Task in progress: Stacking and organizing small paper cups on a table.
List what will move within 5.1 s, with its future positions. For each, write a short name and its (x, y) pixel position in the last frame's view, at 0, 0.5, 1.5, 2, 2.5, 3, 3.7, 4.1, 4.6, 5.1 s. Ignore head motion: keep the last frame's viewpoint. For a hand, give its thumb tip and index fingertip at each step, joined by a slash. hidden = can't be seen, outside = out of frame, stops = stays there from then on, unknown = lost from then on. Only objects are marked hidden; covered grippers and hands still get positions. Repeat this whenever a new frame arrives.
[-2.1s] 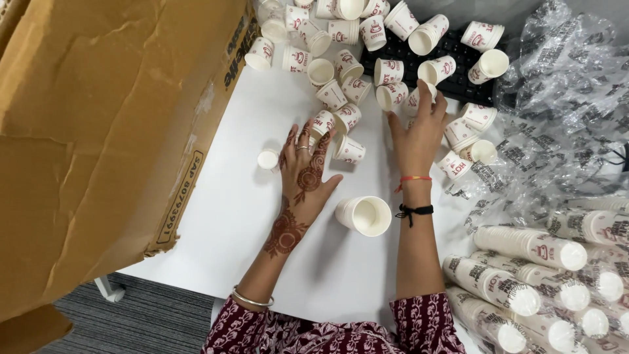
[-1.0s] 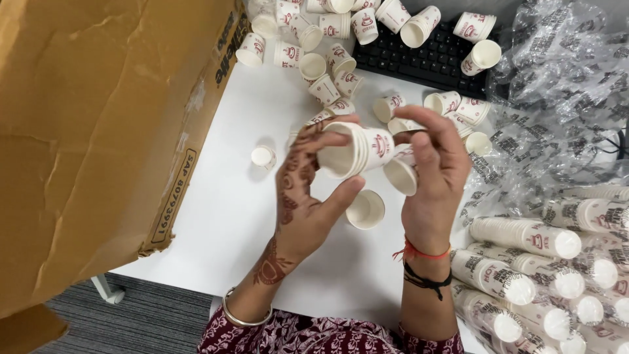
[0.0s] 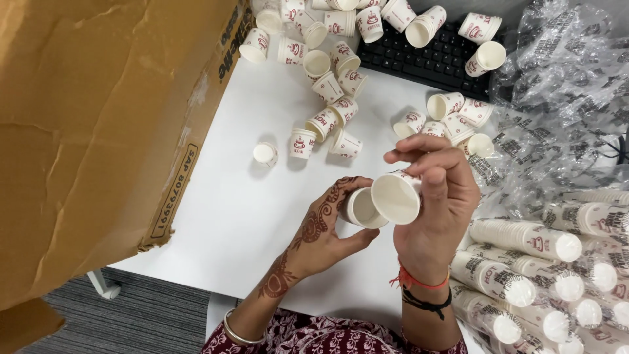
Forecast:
tall stack of paper cups: (362, 207) (351, 193) (341, 181) (373, 187) (366, 192) (400, 202) (439, 221) (441, 220) (436, 224) (417, 222)
white printed paper cup: (398, 196) (404, 143) hidden hidden hidden hidden hidden hidden hidden hidden
few nested paper cups: hidden hidden hidden hidden (352, 168) (345, 109) (398, 92) stops
clear printed plastic sleeve: hidden hidden hidden hidden hidden hidden hidden (456, 155) (367, 165) (316, 185)
left hand: (376, 234)/(371, 184) (355, 214)/(352, 168) (331, 161)/(326, 139) (377, 189)/(378, 165) (358, 175)/(361, 165) (360, 138)/(361, 114) (455, 189)/(475, 154) (455, 181)/(466, 157) (313, 156)/(319, 152) (307, 228)/(317, 214)
right hand: (438, 175)/(410, 178) (467, 146)/(428, 125) (347, 206)/(375, 168) (346, 211)/(398, 183) (351, 206)/(377, 180) (375, 206)/(436, 194) (455, 212)/(473, 175) (457, 211)/(483, 175) (449, 215)/(466, 180) (425, 211)/(442, 177)

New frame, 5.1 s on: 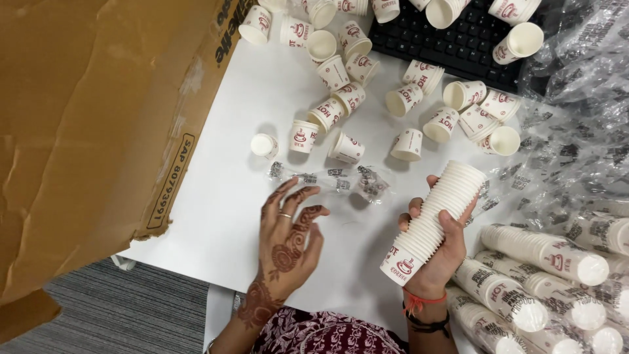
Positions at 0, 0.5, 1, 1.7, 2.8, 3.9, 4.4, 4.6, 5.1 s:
tall stack of paper cups: (433, 223) (430, 220) (434, 219) (434, 218) (433, 220) (431, 218) (431, 218) (435, 218) (466, 238)
clear printed plastic sleeve: (324, 179) (309, 166) (317, 166) (316, 166) (339, 212) (369, 210) (354, 215) (335, 179) (381, 198)
left hand: (313, 224)/(324, 210) (398, 209)/(393, 156) (396, 204)/(392, 135) (368, 185)/(372, 163) (338, 239)/(332, 233) (333, 249)/(362, 229) (330, 238)/(334, 215) (326, 221)/(313, 186) (369, 245)/(389, 217)
right hand: (443, 214)/(466, 176) (440, 211)/(470, 176) (444, 208)/(475, 174) (442, 207)/(478, 176) (442, 210)/(480, 179) (441, 207)/(469, 173) (443, 207)/(470, 173) (453, 206)/(465, 172) (500, 226)/(481, 180)

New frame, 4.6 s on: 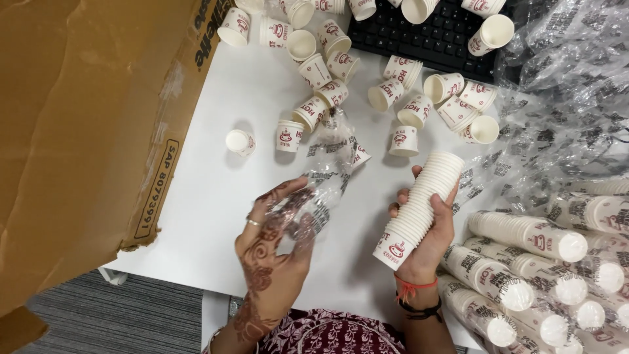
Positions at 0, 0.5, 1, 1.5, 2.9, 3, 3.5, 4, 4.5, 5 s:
tall stack of paper cups: (419, 210) (449, 227) (409, 213) (472, 260) (363, 205) (360, 193) (397, 152) (349, 214) (347, 232) (349, 225)
clear printed plastic sleeve: (319, 177) (365, 193) (349, 189) (359, 167) (321, 153) (344, 163) (397, 142) (340, 202) (338, 214) (339, 235)
left hand: (313, 218)/(298, 184) (356, 240)/(373, 211) (352, 250)/(365, 229) (370, 248)/(392, 201) (347, 238)/(382, 189) (359, 246)/(390, 204) (389, 283)/(409, 235) (371, 284)/(376, 223) (327, 214)/(335, 198) (330, 210)/(338, 194)
right hand: (435, 198)/(445, 164) (479, 214)/(460, 171) (441, 196)/(418, 163) (494, 284)/(567, 297) (385, 245)/(388, 227) (375, 240)/(377, 221) (367, 215)/(398, 199) (359, 253)/(373, 233) (349, 257)/(353, 241) (359, 252)/(359, 240)

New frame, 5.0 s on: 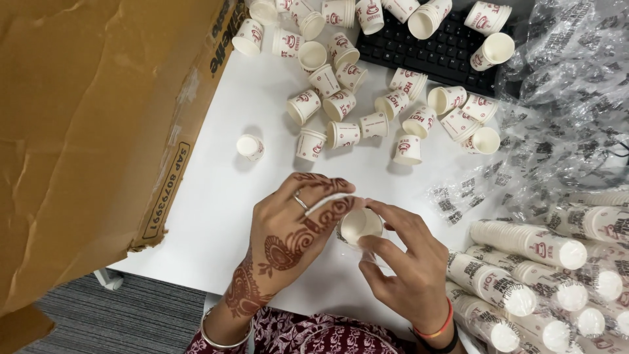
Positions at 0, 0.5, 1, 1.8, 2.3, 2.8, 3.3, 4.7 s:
tall stack of paper cups: (360, 225) (348, 233) (350, 235) (352, 218) (356, 220) (349, 221) (352, 216) (388, 228)
clear printed plastic sleeve: (350, 234) (343, 245) (345, 251) (347, 211) (356, 218) (352, 219) (356, 216) (392, 230)
left hand: (342, 210)/(350, 194) (344, 198)/(338, 200) (357, 213)/(350, 206) (381, 234)/(360, 227) (354, 251)/(345, 233) (360, 247)/(346, 222) (351, 245)/(354, 234) (376, 245)/(377, 200)
right hand: (367, 252)/(368, 239) (354, 259)/(349, 246) (373, 257)/(348, 242) (367, 236)/(368, 232) (363, 228)/(368, 228) (371, 254)/(372, 248) (356, 249)/(359, 241) (383, 255)/(430, 238)

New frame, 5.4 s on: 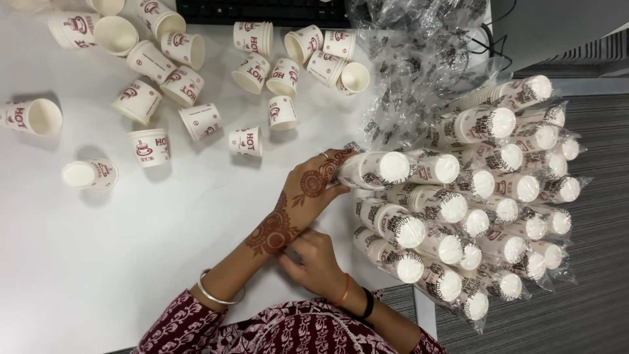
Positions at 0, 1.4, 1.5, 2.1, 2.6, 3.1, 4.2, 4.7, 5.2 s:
white printed paper cup: (246, 142) (246, 142) (246, 142) (246, 142) (246, 142) (246, 142) (218, 133) hidden hidden
clear printed plastic sleeve: hidden (171, 202) (189, 210) (213, 213) (211, 219) (96, 207) stops
small stack of paper cups: (201, 121) (201, 121) (201, 121) (201, 121) (201, 121) (201, 121) (218, 130) (216, 130) (210, 125)
left hand: (350, 188)/(351, 153) (167, 236)/(156, 230) (175, 247)/(165, 236) (240, 285)/(215, 240) (171, 260)/(179, 245) (104, 198)/(77, 178) (181, 143)/(180, 121) (181, 140)/(162, 114) (180, 142)/(173, 122)
right hand: (279, 254)/(278, 242) (268, 231)/(262, 225) (256, 239)/(247, 236) (218, 275)/(231, 242) (263, 216)/(267, 219) (249, 142)/(249, 139) (209, 150)/(219, 121) (245, 124)/(252, 107) (241, 70)/(238, 42)

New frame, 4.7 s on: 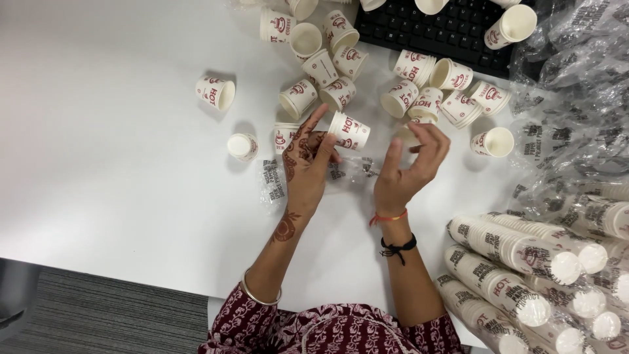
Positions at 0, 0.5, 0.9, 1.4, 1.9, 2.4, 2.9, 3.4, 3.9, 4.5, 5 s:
few nested paper cups: (415, 67) (409, 65) (423, 84) (379, 143) (369, 148) hidden hidden hidden hidden hidden hidden
small stack of paper cups: (349, 131) (343, 124) (341, 126) (343, 130) (355, 139) (353, 143) (350, 141) (350, 134) (367, 138) stops
short stack of paper cups: (432, 4) (432, 4) (432, 4) (432, 4) (432, 4) outside (428, 46) (386, 130) hidden hidden hidden
white printed paper cup: hidden outside outside outside outside outside outside outside outside outside (403, 6)
left hand: (335, 136)/(325, 108) (331, 136)/(328, 116) (325, 133)/(335, 132) (324, 132)/(339, 136) (332, 138)/(346, 148) (347, 144)/(356, 146) (343, 143)/(351, 141) (344, 144)/(352, 137) (356, 146)/(356, 143) (353, 142)/(350, 137) (353, 143)/(350, 137)
right hand: (393, 138)/(406, 124) (403, 86)/(412, 61) (438, 96)/(442, 84) (394, 116)/(379, 112) (407, 101)/(379, 105) (417, 12)/outside (421, 48)/(448, 51) (386, 134)/(422, 111) (405, 106)/(412, 88) outside outside

